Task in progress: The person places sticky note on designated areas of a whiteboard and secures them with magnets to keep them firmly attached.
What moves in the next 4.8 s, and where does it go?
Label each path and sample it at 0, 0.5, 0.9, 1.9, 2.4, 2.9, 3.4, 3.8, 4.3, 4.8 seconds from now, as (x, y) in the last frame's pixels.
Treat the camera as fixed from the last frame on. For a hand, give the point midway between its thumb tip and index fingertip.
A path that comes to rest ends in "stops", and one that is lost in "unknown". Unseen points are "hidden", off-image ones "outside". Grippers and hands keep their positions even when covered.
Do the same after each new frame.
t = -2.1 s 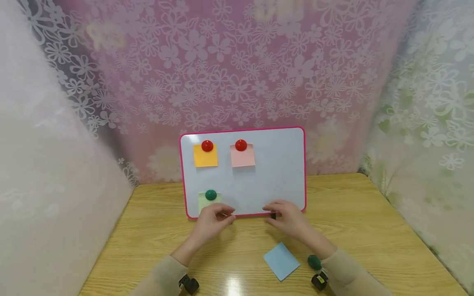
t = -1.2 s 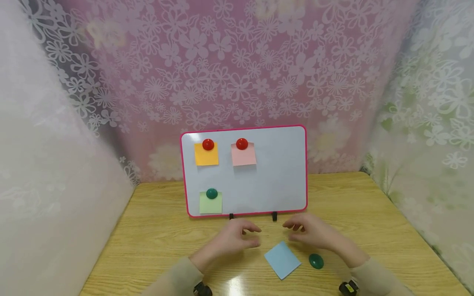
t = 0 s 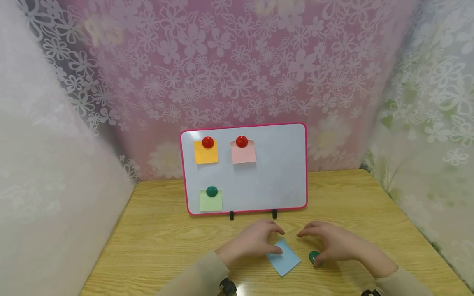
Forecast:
round green magnet: (315, 258) (315, 258) (315, 258) (316, 257) (315, 257) (315, 257) (315, 257) (315, 257) (313, 255) (305, 246)
left hand: (288, 242) (289, 243) (288, 244) (286, 246) (285, 246) (285, 247) (285, 247) (283, 247) (283, 247) (277, 239)
right hand: (308, 250) (314, 258) (317, 260) (318, 260) (317, 260) (317, 260) (317, 260) (317, 260) (314, 257) (306, 248)

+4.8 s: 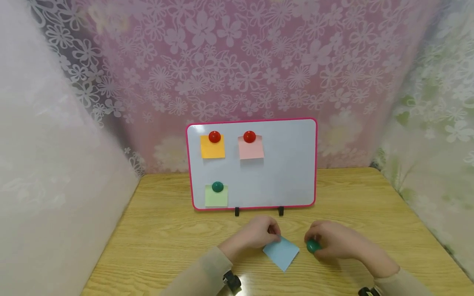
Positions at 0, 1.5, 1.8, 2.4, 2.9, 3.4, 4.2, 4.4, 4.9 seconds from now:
light blue sticky note: (281, 253) (269, 245) (266, 244) (265, 243) (264, 242) (263, 240) (262, 231) (262, 227) (261, 223)
round green magnet: (313, 246) (303, 239) (301, 238) (300, 236) (299, 234) (298, 231) (296, 227) (294, 225) (290, 220)
left hand: (283, 238) (269, 230) (267, 230) (266, 229) (264, 228) (263, 225) (261, 218) (260, 216) (259, 211)
right hand: (314, 248) (304, 241) (302, 239) (300, 238) (301, 235) (299, 232) (298, 228) (297, 225) (292, 221)

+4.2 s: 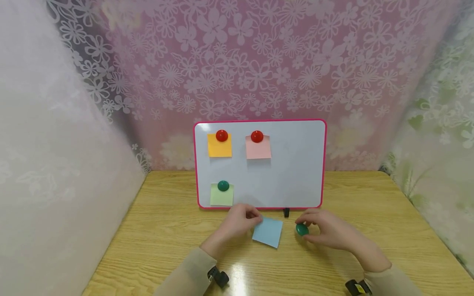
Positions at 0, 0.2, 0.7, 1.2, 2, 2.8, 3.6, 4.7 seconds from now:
light blue sticky note: (267, 232) (267, 229) (267, 224) (267, 218) (267, 213) (267, 209) (265, 206) (264, 203)
round green magnet: (302, 229) (301, 227) (297, 222) (292, 217) (285, 210) (282, 208) (276, 202) (270, 196)
left hand: (267, 219) (266, 217) (265, 212) (264, 208) (264, 203) (264, 199) (263, 197) (263, 194)
right hand: (304, 230) (303, 228) (298, 224) (295, 219) (288, 212) (283, 209) (278, 203) (272, 197)

